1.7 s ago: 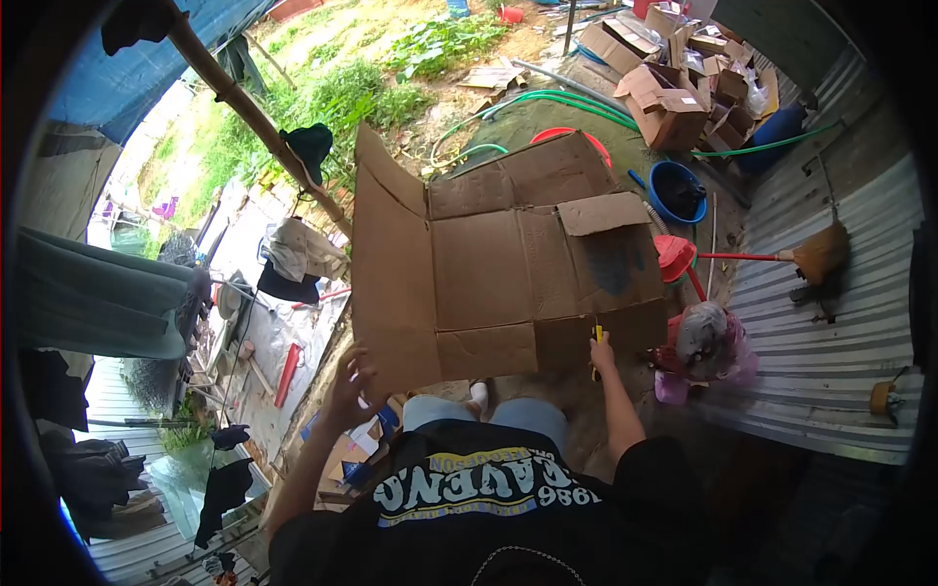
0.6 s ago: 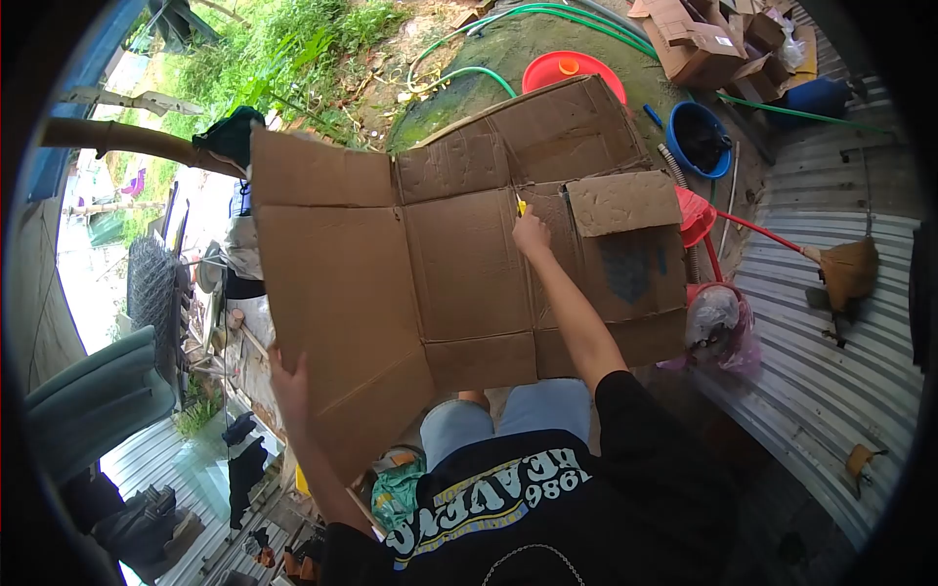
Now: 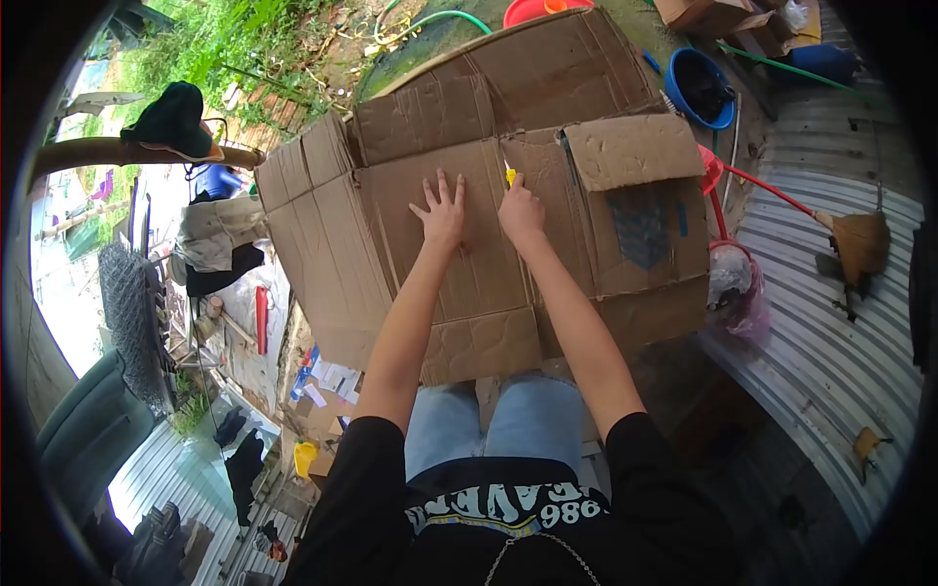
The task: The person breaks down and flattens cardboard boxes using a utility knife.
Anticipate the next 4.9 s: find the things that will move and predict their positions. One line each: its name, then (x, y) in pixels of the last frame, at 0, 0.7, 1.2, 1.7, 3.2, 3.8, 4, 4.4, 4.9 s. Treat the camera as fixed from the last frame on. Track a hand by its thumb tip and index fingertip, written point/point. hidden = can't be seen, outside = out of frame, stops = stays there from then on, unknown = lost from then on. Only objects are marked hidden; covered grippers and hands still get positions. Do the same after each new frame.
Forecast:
yellow utility knife: (510, 174) (550, 355) (591, 345) (549, 244) (677, 197) (663, 176) (664, 174) (661, 138) (601, 195)
cardboard sheet with blue print: (403, 242) (406, 254) (419, 238) (418, 240) (450, 254) (457, 220) (463, 222) (464, 244) (443, 251)
left hand: (462, 243)/(460, 177) (465, 249)/(461, 178) (499, 335)/(516, 297) (522, 361)/(541, 331) (389, 387)/(372, 389) (410, 307)/(387, 319) (408, 297)/(394, 316) (410, 319)/(394, 336) (429, 346)/(427, 343)
right hand: (510, 193)/(521, 183) (555, 377)/(561, 369) (580, 351)/(592, 342) (546, 264)/(561, 247) (663, 179)/(668, 169) (645, 163)/(648, 154) (645, 160)/(649, 153) (649, 140)/(651, 145) (607, 226)/(607, 188)

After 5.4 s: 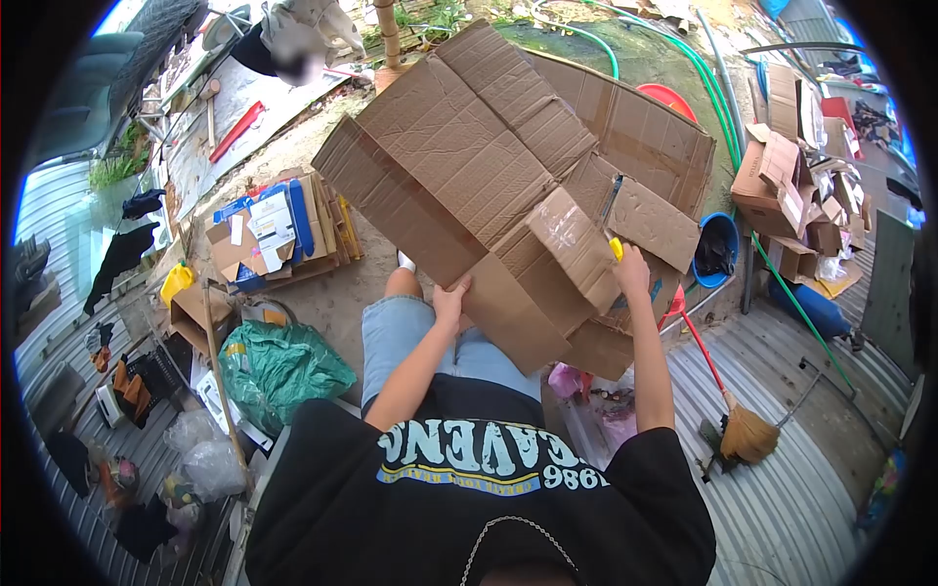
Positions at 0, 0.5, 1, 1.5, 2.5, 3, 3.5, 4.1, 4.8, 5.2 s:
yellow utility knife: (616, 248) (584, 166) (521, 163) (440, 205) (138, 300) (121, 189) (124, 238) (146, 221) (200, 192) (256, 194)
cardboard sheet with blue print: (476, 198) (457, 174) (438, 199) (372, 265) (131, 265) (155, 265) (149, 297) (188, 253) (228, 239) (282, 241)
left hand: (469, 279)/(455, 275) (445, 267)/(406, 253) (401, 258)/(363, 228) (281, 326)/(270, 310) (92, 338)/(104, 323) (164, 343)/(162, 338) (155, 378)/(152, 367) (187, 315)/(202, 317) (223, 285)/(227, 286) (284, 264)/(284, 275)
right hand: (606, 265)/(623, 247) (566, 164)/(573, 163) (508, 170)/(509, 161) (422, 221)/(441, 226) (135, 286)/(127, 291) (124, 207)/(121, 191) (129, 258)/(136, 246) (151, 236)/(157, 229) (201, 204)/(207, 198) (257, 203)/(259, 194)

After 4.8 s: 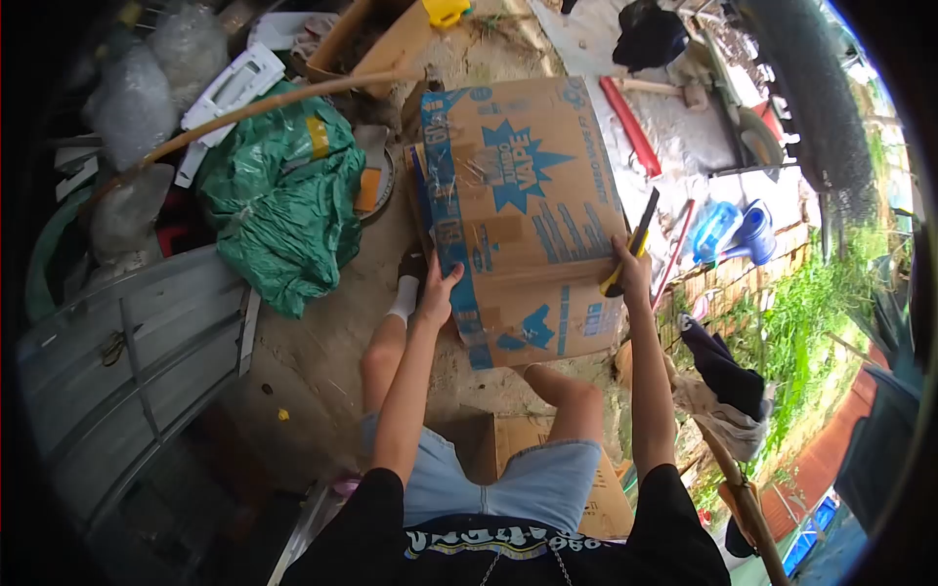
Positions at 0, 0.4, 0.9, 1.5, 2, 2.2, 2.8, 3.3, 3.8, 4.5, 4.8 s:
yellow utility knife: (636, 245) (567, 230) (583, 245) (572, 457) (437, 555) (380, 560) outside outside outside outside outside
cardboard sheet with blue print: (525, 220) (485, 229) (493, 225) (510, 241) stops
cardboard sheet with blue print: (484, 582) (484, 582) (484, 582) (484, 582) (484, 582) (484, 582) (484, 582) (492, 581) outside (512, 585) (520, 579)
left hand: (461, 266)/(451, 243) (459, 264)/(440, 255) (467, 259)/(464, 228) (357, 325)/(360, 317) (309, 332)/(310, 315) (431, 492)/(435, 482) (480, 557)/(488, 546) (493, 568)/(494, 563) outside (527, 563)/(533, 556) (505, 577)/(518, 576)
right hand: (616, 240)/(618, 249) (554, 231)/(565, 231) (574, 243)/(583, 242) (557, 449)/(564, 451) (433, 550)/(428, 548) (383, 553)/(377, 554) outside outside outside outside outside

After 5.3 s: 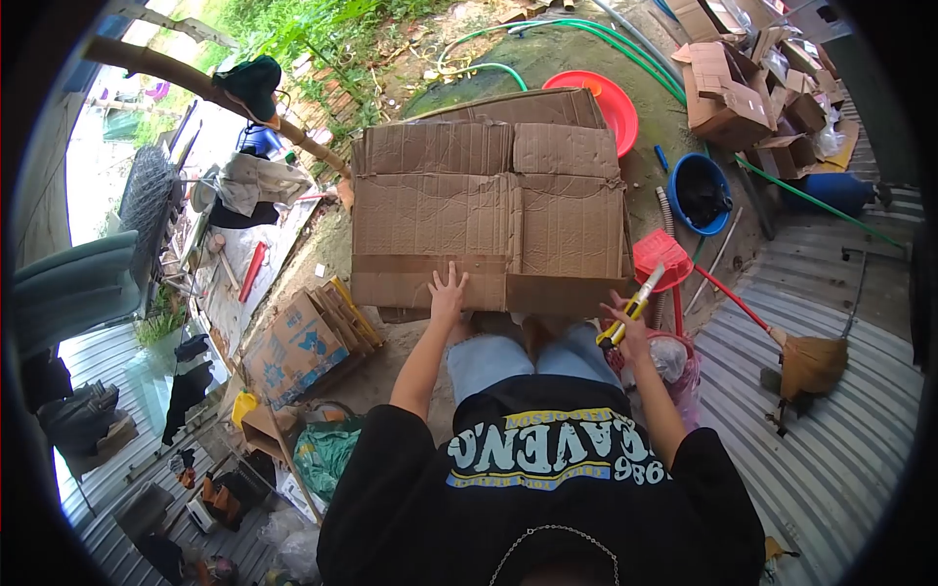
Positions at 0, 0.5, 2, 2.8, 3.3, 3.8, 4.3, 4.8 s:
yellow utility knife: (632, 308) (573, 316) (604, 160) (496, 189) (484, 215) (379, 261) (222, 336) (207, 334)
cardboard sheet with blue print: (491, 217) (488, 219) (483, 207) (465, 271) (458, 301) (401, 356) (274, 405) (244, 386)
left hand: (456, 301)/(463, 274) (453, 323)/(461, 308) (446, 142)/(439, 142) (425, 301)/(405, 318) (473, 354)/(488, 344) (425, 403)/(426, 391) (299, 444)/(299, 432) (252, 418)/(256, 413)
right hand: (610, 316)/(614, 306) (584, 312)/(574, 291) (609, 172)/(605, 161) (492, 198)/(498, 185) (480, 226)/(490, 217) (375, 278)/(387, 261) (224, 348)/(226, 332) (211, 344)/(214, 333)

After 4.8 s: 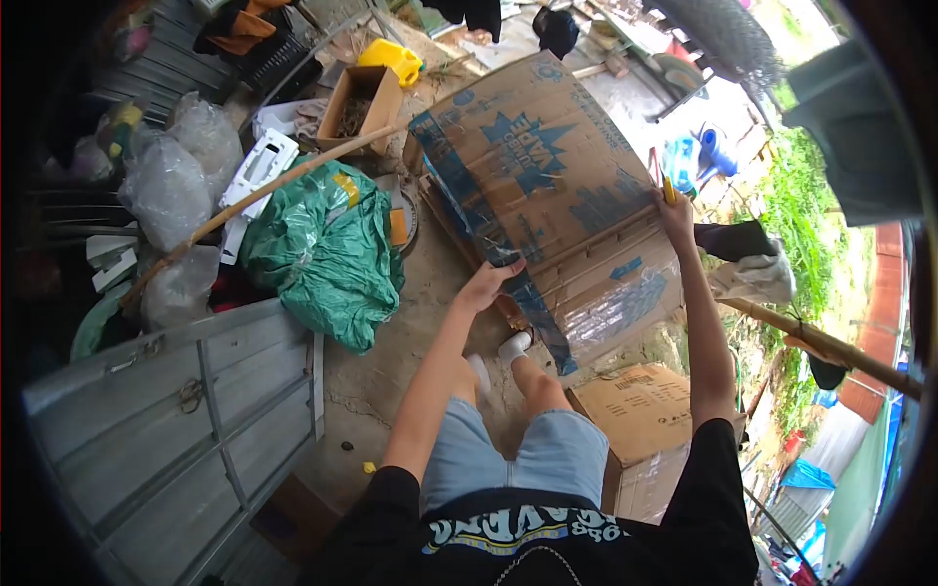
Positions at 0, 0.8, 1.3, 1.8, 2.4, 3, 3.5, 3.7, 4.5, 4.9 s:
yellow utility knife: (668, 190) (568, 192) (543, 252) (580, 299) (541, 337) (575, 338) (601, 340) (702, 326) (622, 383) (554, 386)
cardboard sheet with blue print: (550, 205) (502, 202) (512, 200) (512, 200) (512, 200) (507, 215) (515, 230) stops
left hand: (524, 261)/(523, 256) (489, 237)/(481, 248) (471, 218)/(464, 198) (359, 252)/(362, 240) (461, 193)/(470, 166) (431, 167)/(449, 144) (464, 160)/(482, 146) (546, 66)/(568, 58) unknown
right hand: (653, 191)/(661, 197) (568, 199)/(571, 188) (543, 260)/(552, 243) (577, 303)/(588, 298) (532, 334)/(542, 334) (520, 346)/(523, 352) (585, 338)/(584, 347) (686, 320)/(683, 326) (607, 380)/(603, 385) (543, 368)/(537, 371)

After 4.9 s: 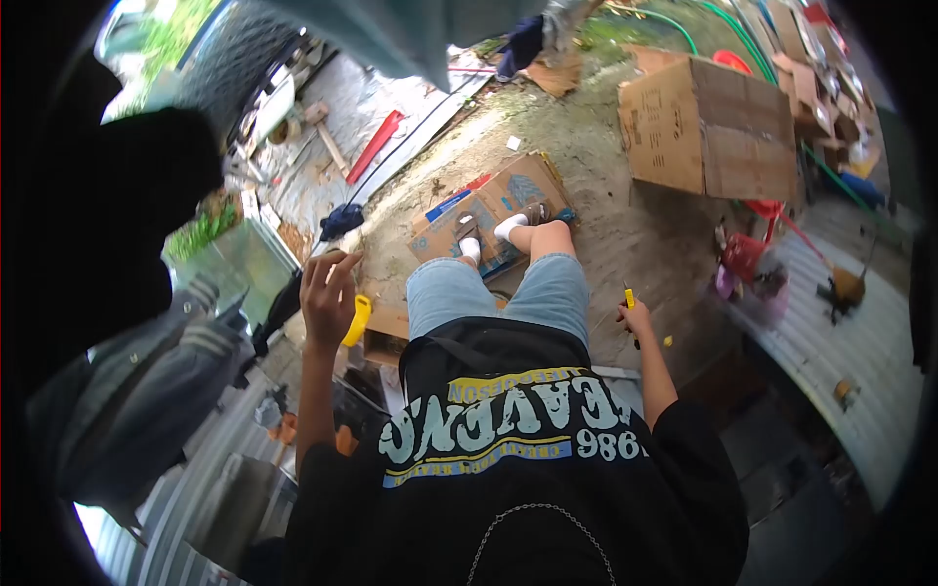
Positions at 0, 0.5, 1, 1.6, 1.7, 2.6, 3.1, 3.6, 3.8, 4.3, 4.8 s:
yellow utility knife: (630, 299) (647, 319) (562, 389) (537, 387) (531, 393) (467, 416) (416, 390) (399, 401) (407, 374) (490, 399) hidden
left hand: (345, 272)/(356, 254) (473, 210)/(496, 202) (524, 201)/(545, 206) (534, 255)/(553, 263) (539, 266)/(556, 274) (573, 255)/(571, 262) (635, 244)/(631, 244) (610, 247)/(605, 247) (676, 231)/(671, 231) (684, 205)/(680, 205) (621, 169)/(624, 166)
right hand: (620, 306)/(621, 306) (637, 320)/(637, 322) (554, 386)/(552, 389) (528, 384)/(527, 384) (525, 389)/(523, 389) (466, 406)/(460, 404) (420, 383)/(414, 380) (410, 391)/(405, 387) (417, 364)/(410, 361) (491, 385)/(487, 383) (607, 376)/(610, 377)

